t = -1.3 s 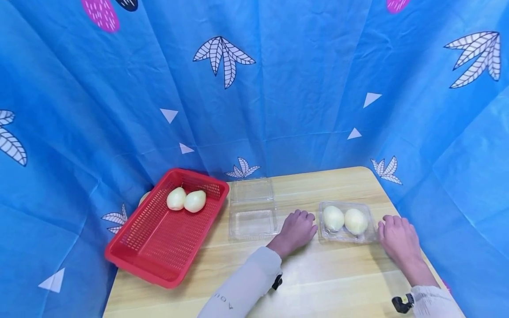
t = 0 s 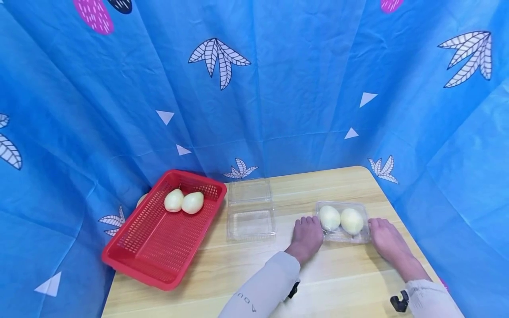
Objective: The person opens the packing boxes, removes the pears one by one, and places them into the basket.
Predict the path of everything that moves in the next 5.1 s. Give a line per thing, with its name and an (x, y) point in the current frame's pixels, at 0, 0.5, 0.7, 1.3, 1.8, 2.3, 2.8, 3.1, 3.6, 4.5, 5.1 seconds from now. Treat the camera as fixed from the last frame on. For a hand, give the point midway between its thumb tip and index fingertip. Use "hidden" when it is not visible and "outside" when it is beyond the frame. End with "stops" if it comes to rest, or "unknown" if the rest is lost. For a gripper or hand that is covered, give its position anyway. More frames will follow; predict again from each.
clear plastic clamshell box with two pears: (342, 222) (338, 223) (334, 224) (323, 229) (317, 231) (310, 234) (309, 232) stops
left hand: (311, 229) (306, 230) (303, 231) (294, 237) (288, 242) (282, 245) (284, 241) (284, 240) (292, 243) stops
right hand: (369, 222) (365, 226) (362, 226) (353, 230) (346, 231) (340, 232) (337, 229) (335, 226) (336, 221) (330, 212) (334, 218)

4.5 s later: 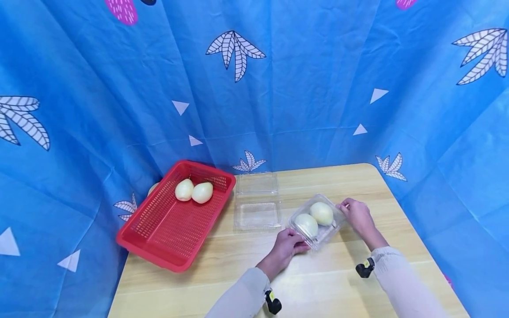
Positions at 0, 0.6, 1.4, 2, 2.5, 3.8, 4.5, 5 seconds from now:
right hand: (337, 207) (341, 213) (336, 220) (329, 226) (325, 231) (322, 237) (322, 241) (321, 243)

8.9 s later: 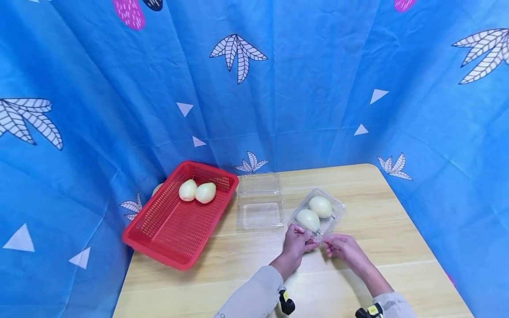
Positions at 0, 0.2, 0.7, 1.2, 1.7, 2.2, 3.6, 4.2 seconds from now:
right hand: (322, 241) (325, 240) (337, 223) (340, 215) (340, 214) (345, 219) (348, 222) (345, 228)

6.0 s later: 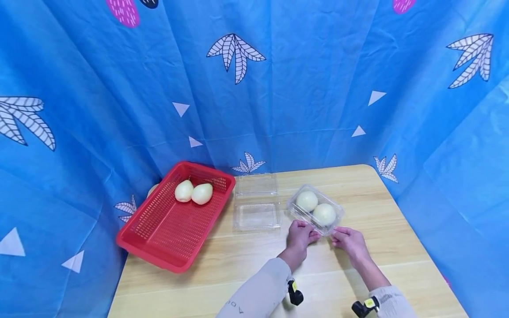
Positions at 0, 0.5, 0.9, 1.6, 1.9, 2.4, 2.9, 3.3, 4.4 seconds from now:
left hand: (309, 226) (310, 227) (309, 227) (310, 227) (309, 227) (310, 228) (311, 227) (305, 222) (299, 223)
right hand: (331, 233) (337, 227) (335, 225) (329, 226) (328, 227) (326, 223) (327, 223) (327, 225) (337, 218)

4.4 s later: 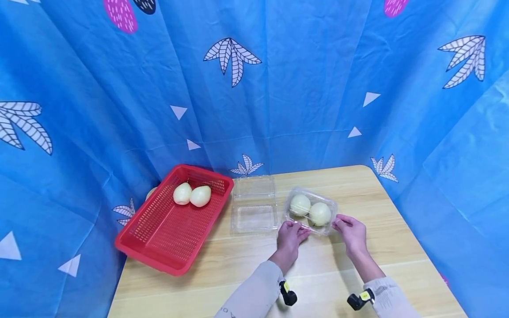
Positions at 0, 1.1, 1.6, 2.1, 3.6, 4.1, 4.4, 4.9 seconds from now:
right hand: (335, 218) (335, 209) (335, 203) (337, 195) (330, 191) (327, 192) stops

